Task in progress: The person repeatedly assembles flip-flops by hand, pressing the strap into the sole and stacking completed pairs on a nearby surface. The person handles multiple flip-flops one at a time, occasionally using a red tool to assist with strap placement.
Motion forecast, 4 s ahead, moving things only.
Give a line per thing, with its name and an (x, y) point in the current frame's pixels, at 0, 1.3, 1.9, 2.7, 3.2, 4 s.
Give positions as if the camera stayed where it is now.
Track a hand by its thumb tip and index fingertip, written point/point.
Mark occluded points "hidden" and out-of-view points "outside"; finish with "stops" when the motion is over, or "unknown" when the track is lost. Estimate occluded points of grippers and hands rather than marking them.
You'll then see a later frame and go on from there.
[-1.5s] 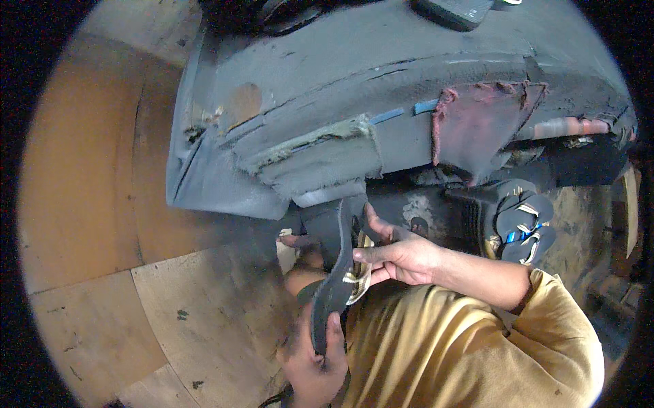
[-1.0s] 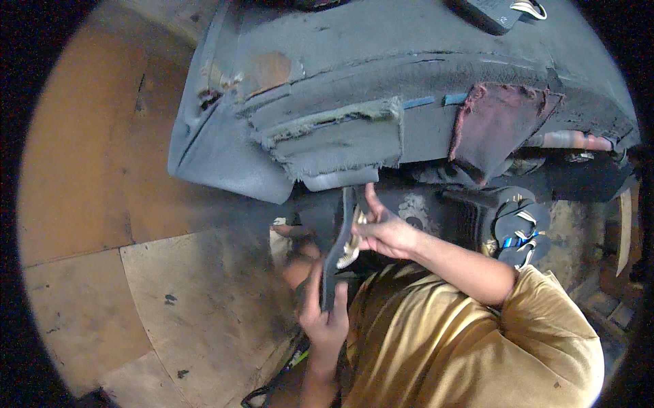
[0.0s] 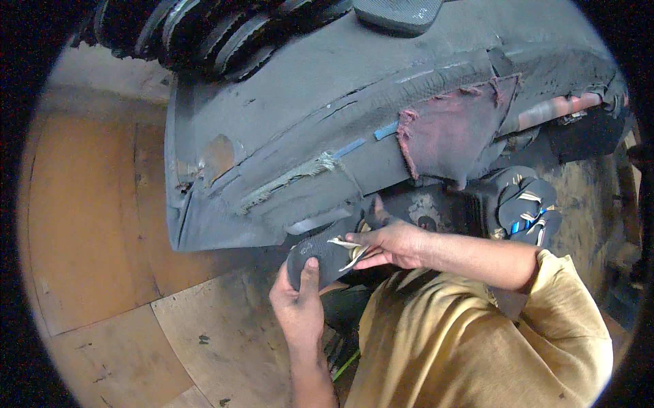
black flip-flop with cream straps: (329, 251) (340, 271) (366, 270) (338, 290) (361, 271) (347, 289)
left hand: (312, 259)/(309, 251) (339, 247)/(333, 236) (358, 233)/(356, 220) (332, 257)/(323, 238) (354, 232)/(352, 218) (341, 262)/(325, 236)
right hand: (349, 238)/(365, 218) (355, 287)/(334, 257) (363, 258)/(347, 231) (343, 294)/(327, 271) (354, 257)/(345, 232) (350, 293)/(331, 257)

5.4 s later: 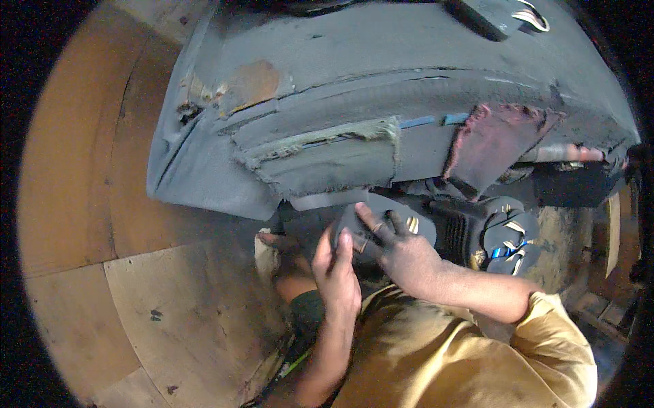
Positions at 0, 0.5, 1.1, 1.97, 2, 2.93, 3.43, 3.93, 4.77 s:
black flip-flop with cream straps: (383, 226) (336, 243) (375, 279) (339, 265) (341, 265) (328, 237) (340, 269) (367, 249) (373, 254)
left hand: (343, 231)/(344, 218) (303, 302)/(288, 281) (291, 292)/(305, 262) (339, 328)/(322, 309) (329, 324)/(317, 299) (316, 270)/(303, 245) (338, 331)/(326, 315) (337, 232)/(333, 223) (308, 296)/(293, 261)
right hand: (384, 256)/(351, 234) (346, 292)/(305, 292) (379, 308)/(370, 284) (343, 240)/(337, 232) (345, 241)/(339, 233) (378, 199)/(365, 200) (351, 236)/(340, 229) (358, 220)/(352, 218) (381, 267)/(371, 279)

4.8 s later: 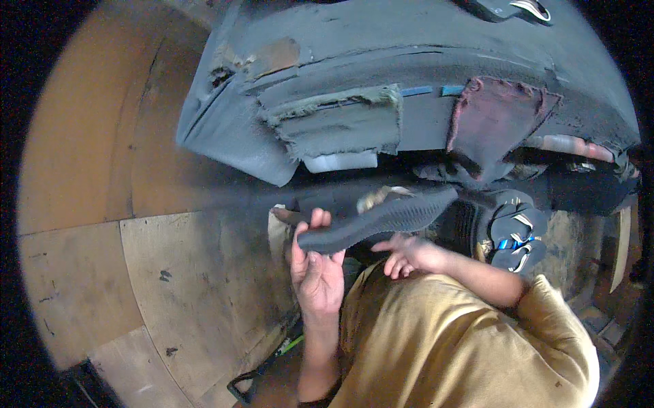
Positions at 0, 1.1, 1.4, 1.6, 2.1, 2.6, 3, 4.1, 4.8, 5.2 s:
black flip-flop with cream straps: (378, 219) (355, 226) (365, 196) (351, 213) (388, 194) (361, 203) (359, 193) (370, 140) (563, 142) (544, 147)
black flip-flop with cream straps: (506, 9) (506, 9) (506, 9) (506, 9) (506, 9) (506, 9) (506, 9) (506, 9) outside (441, 70)
left hand: (313, 253)/(303, 221) (345, 187)/(334, 180) (350, 200)/(337, 187) (343, 197)/(331, 185) (356, 191)/(349, 182) (356, 184)/(344, 177) (331, 205)/(326, 195) (373, 262)/(333, 230) (450, 7)/outside (328, 195)/(353, 157)
right hand: (387, 239)/(377, 253) (351, 246)/(356, 194) (371, 231)/(363, 188) (349, 244)/(350, 192) (391, 220)/(376, 183) (368, 239)/(367, 194) (385, 231)/(354, 199) (431, 234)/(471, 149) (555, 225)/(540, 190) (532, 233)/(519, 197)

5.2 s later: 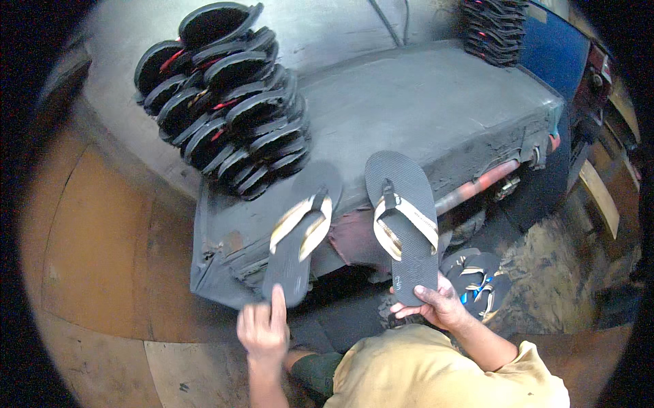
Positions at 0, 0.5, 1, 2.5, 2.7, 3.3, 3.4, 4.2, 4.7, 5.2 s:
black flip-flop with cream straps: (406, 226) (364, 238) (348, 244) (454, 327) (474, 308) (466, 299) (467, 299) (464, 299) (467, 289) (467, 289)
black flip-flop with cream straps: (301, 233) (307, 258) (300, 267) (479, 299) (499, 286) (486, 284) (486, 283) (484, 284) (486, 276) (486, 276)
black flip-flop with red straps: (219, 21) (219, 21) (219, 21) (219, 21) (219, 21) (219, 21) (219, 21) (219, 21) (219, 21) (325, 156)
left hand: (275, 309)/(277, 287) (340, 318)/(308, 297) (335, 324)/(306, 305) (461, 317)/(468, 312) (465, 310)/(478, 296) (364, 333)/(359, 323) (365, 333)/(361, 322) (373, 324)/(371, 315) (204, 57)/(244, 79) (277, 227)/(307, 233)
right hand: (419, 285)/(406, 268) (387, 291)/(372, 279) (369, 299)/(358, 285) (482, 326)/(477, 323) (497, 313)/(493, 311) (479, 316)/(484, 320) (478, 315)/(482, 317) (496, 310)/(495, 312) (516, 281)/(519, 283) (491, 273)/(502, 251)

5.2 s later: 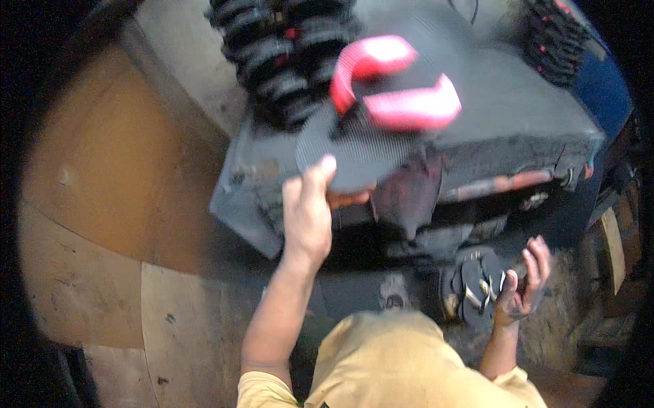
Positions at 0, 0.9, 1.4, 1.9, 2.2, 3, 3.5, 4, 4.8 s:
black flip-flop with red straps: (386, 105) (319, 258) (318, 262) (315, 258) (305, 270) (323, 262) (330, 260) (302, 281) (315, 270)
left hand: (321, 162)/(349, 177) (318, 256)/(309, 247) (321, 252)/(315, 253) (317, 261)/(308, 253) (312, 283)/(299, 272) (320, 260)/(310, 250) (324, 262)/(316, 252) (299, 301)/(286, 282) (319, 265)/(307, 253)
right hand: (511, 270)/(526, 251) (323, 283)/(316, 258) (326, 294)/(324, 263) (330, 281)/(317, 263) (326, 289)/(313, 273) (338, 261)/(343, 255) (343, 260)/(346, 256) (320, 267)/(322, 259) (331, 270)/(326, 269)

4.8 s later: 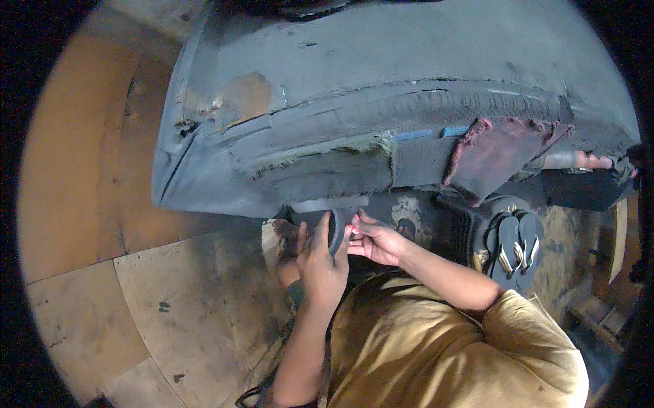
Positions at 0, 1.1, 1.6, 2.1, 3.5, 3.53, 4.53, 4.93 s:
black flip-flop with red straps: (339, 232) (335, 279) (341, 262) (359, 244) (353, 267) (353, 263) (336, 265) (348, 269)
left hand: (347, 229)/(327, 210) (325, 324)/(301, 311) (350, 239)/(339, 216) (363, 234)/(353, 211) (351, 214)/(351, 211) (353, 215)/(354, 209) (340, 239)/(325, 218) (351, 214)/(352, 218)
right hand: (356, 222)/(348, 217) (356, 257)/(357, 216) (352, 272)/(334, 229) (365, 258)/(350, 223) (354, 234)/(345, 221) (355, 237)/(347, 223) (341, 271)/(333, 250) (349, 242)/(343, 234)

